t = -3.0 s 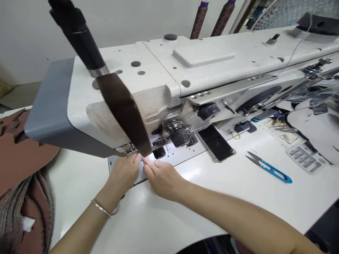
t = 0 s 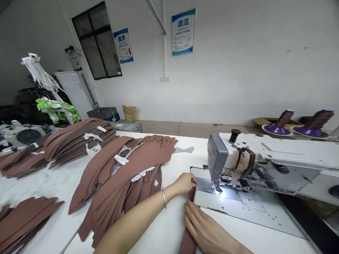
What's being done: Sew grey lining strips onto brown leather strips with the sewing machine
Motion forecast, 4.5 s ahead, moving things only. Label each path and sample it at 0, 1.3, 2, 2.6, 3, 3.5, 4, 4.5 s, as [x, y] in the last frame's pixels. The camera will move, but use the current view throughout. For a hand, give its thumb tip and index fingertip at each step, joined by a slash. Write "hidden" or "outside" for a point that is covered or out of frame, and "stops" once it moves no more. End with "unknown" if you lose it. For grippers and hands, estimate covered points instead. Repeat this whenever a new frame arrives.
brown leather strip with grey lining: [189, 229] [195, 223] [194, 234] [207, 247] [212, 246] [218, 242] [218, 244] [221, 251]
grey lining strip with brown face: [96, 166] [106, 162] [137, 179] [170, 197] [173, 198] [177, 191] [177, 191] [182, 199]
left hand: [199, 184]/[196, 184] [116, 152]/[113, 152] unknown
right hand: [190, 228]/[183, 215] [204, 213]/[196, 207] [203, 212]/[199, 207] [211, 217]/[208, 211] [218, 214]/[216, 215] [222, 209]/[220, 211] [221, 207]/[219, 209] [225, 218]/[223, 214]

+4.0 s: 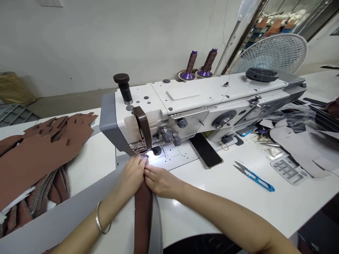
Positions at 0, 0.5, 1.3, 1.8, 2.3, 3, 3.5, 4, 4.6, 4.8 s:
brown leather strip with grey lining: [144, 217] [145, 226] [137, 220] [136, 222] [135, 221] [137, 214] [151, 213] [156, 211] [141, 194] [146, 184]
grey lining strip with brown face: [74, 212] [83, 218] [112, 195] [117, 227] [118, 227] [121, 220] [125, 216] [127, 205] [141, 160] [140, 163]
left hand: [142, 164]/[146, 162] [139, 174]/[143, 171] [140, 171]/[144, 167] [141, 173]/[146, 169] [143, 174]/[147, 171] [142, 173]/[148, 166] [141, 173]/[148, 162] [141, 171]/[148, 166] [141, 168]/[146, 169] [139, 172]/[144, 172]
right hand: [145, 179]/[145, 179] [148, 189]/[147, 184] [147, 187]/[148, 183] [146, 184]/[145, 179] [148, 185]/[146, 185] [147, 184]/[146, 183] [147, 182]/[147, 183] [146, 179]/[146, 179] [145, 179]/[145, 174] [148, 185]/[147, 178]

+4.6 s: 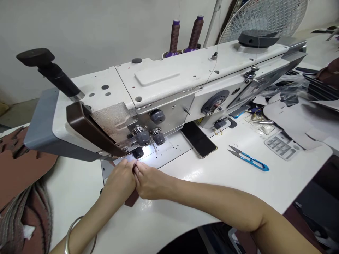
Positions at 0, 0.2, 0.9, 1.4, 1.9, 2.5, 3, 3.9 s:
brown leather strip with grey lining: [132, 199] [137, 187] [133, 180] [132, 175] hidden hidden hidden [66, 120]
grey lining strip with brown face: [129, 162] [127, 165] [135, 166] [135, 164] hidden hidden hidden [70, 126]
left hand: [129, 171]/[137, 170] [127, 175]/[134, 174] [129, 170]/[136, 169] [130, 168]/[136, 162] [128, 163]/[133, 161] [122, 160]/[126, 164] [124, 160]/[128, 163] [127, 162]/[131, 161]
right hand: [134, 183]/[134, 176] [138, 188]/[137, 180] [137, 186]/[134, 178] [135, 184]/[132, 177] [133, 180]/[128, 171] [133, 181]/[127, 172] [133, 181]/[127, 172] [134, 182]/[126, 175]

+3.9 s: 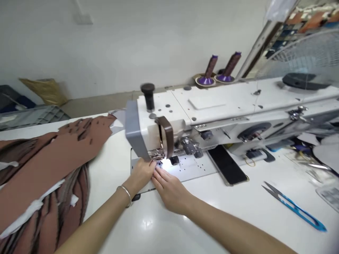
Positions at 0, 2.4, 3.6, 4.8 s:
brown leather strip: [50, 166] [50, 166] [68, 150] [156, 210]
grey lining strip with brown face: hidden hidden outside [115, 227]
right hand: [158, 187]/[151, 177] [169, 187]/[156, 183] [95, 171]/[91, 165] [158, 230]/[152, 222]

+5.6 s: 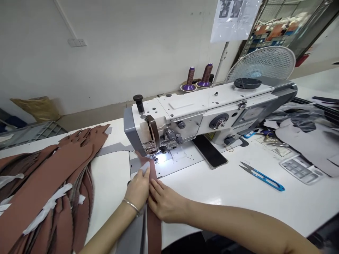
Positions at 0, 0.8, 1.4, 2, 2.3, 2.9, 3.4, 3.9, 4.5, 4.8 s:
brown leather strip: [154, 222] [164, 219] [165, 224] [166, 222] [165, 218] [165, 217] [160, 213] [156, 209] [150, 205] [156, 169]
grey lining strip with brown face: [137, 229] [146, 220] [148, 227] [150, 225] [152, 223] [152, 220] [150, 217] [145, 214] [142, 208] [143, 203]
left hand: [141, 182]/[147, 167] [151, 174]/[155, 162] [151, 180]/[156, 169] [156, 181]/[161, 178] [154, 177]/[159, 173] [155, 176]/[160, 178] [154, 174]/[160, 171] [154, 172]/[157, 172] [153, 168]/[156, 172] [150, 170]/[156, 167]
right hand: [152, 204]/[148, 194] [158, 199]/[156, 194] [160, 199]/[156, 192] [158, 199]/[157, 194] [158, 194]/[156, 188] [158, 191]/[156, 186] [156, 193]/[155, 187] [155, 189]/[154, 183] [144, 198]/[150, 186] [150, 189]/[149, 182]

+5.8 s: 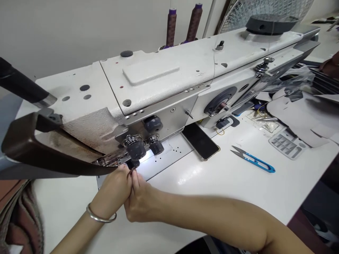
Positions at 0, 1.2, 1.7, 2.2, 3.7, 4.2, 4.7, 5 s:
brown leather strip: hidden hidden hidden hidden [47, 136] [47, 200] outside [108, 244]
grey lining strip with brown face: hidden hidden hidden hidden [42, 130] [53, 195] outside [122, 236]
left hand: [128, 171]/[132, 176] [126, 174]/[131, 174] [127, 169]/[130, 164] [125, 170]/[130, 170] [119, 166]/[126, 165] unknown
right hand: [127, 194]/[126, 187] [131, 189]/[128, 180] [136, 184]/[130, 174] [136, 182]/[131, 172] [138, 181]/[132, 173] [133, 186]/[129, 184] [123, 209]/[108, 204] [117, 231]/[106, 229]

